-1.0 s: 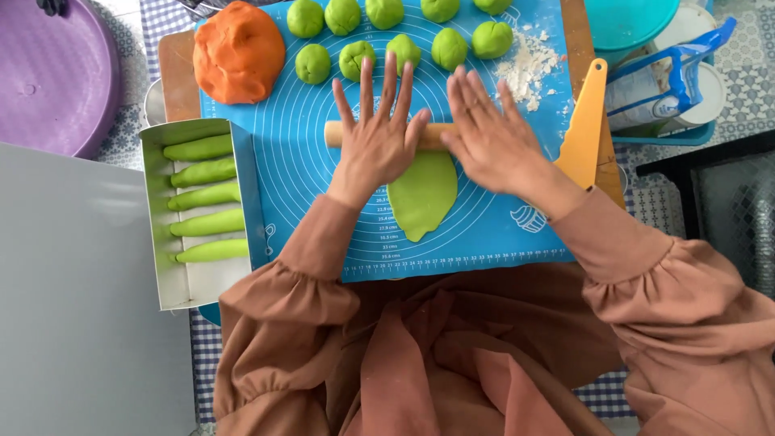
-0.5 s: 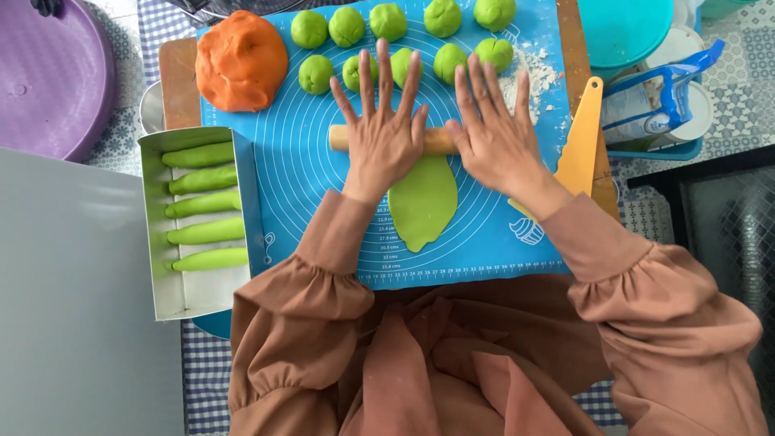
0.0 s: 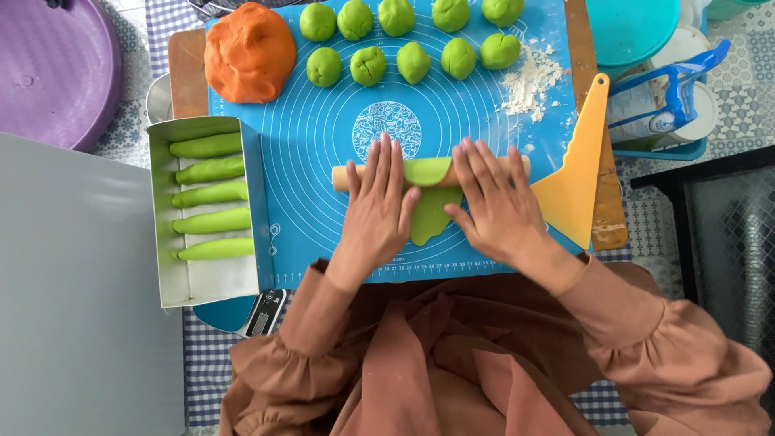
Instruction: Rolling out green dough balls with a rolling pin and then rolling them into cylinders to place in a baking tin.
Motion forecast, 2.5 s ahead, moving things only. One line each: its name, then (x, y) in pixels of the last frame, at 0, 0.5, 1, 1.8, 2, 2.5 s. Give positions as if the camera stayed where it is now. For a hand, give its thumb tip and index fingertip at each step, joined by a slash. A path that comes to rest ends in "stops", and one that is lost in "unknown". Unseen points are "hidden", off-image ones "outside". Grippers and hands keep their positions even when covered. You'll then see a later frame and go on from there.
wooden rolling pin: (431, 173) (429, 172) (424, 125) (430, 113) (434, 110) (418, 92)
left hand: (417, 190)/(399, 144) (419, 195)/(398, 147) (427, 113)/(397, 60) (394, 157)/(396, 112) (383, 141)/(396, 103) (398, 163)/(387, 115)
right hand: (445, 210)/(454, 150) (444, 216)/(454, 156) (444, 113)/(455, 52) (518, 97)/(532, 33) (530, 111)/(543, 48) (579, 131)/(579, 71)

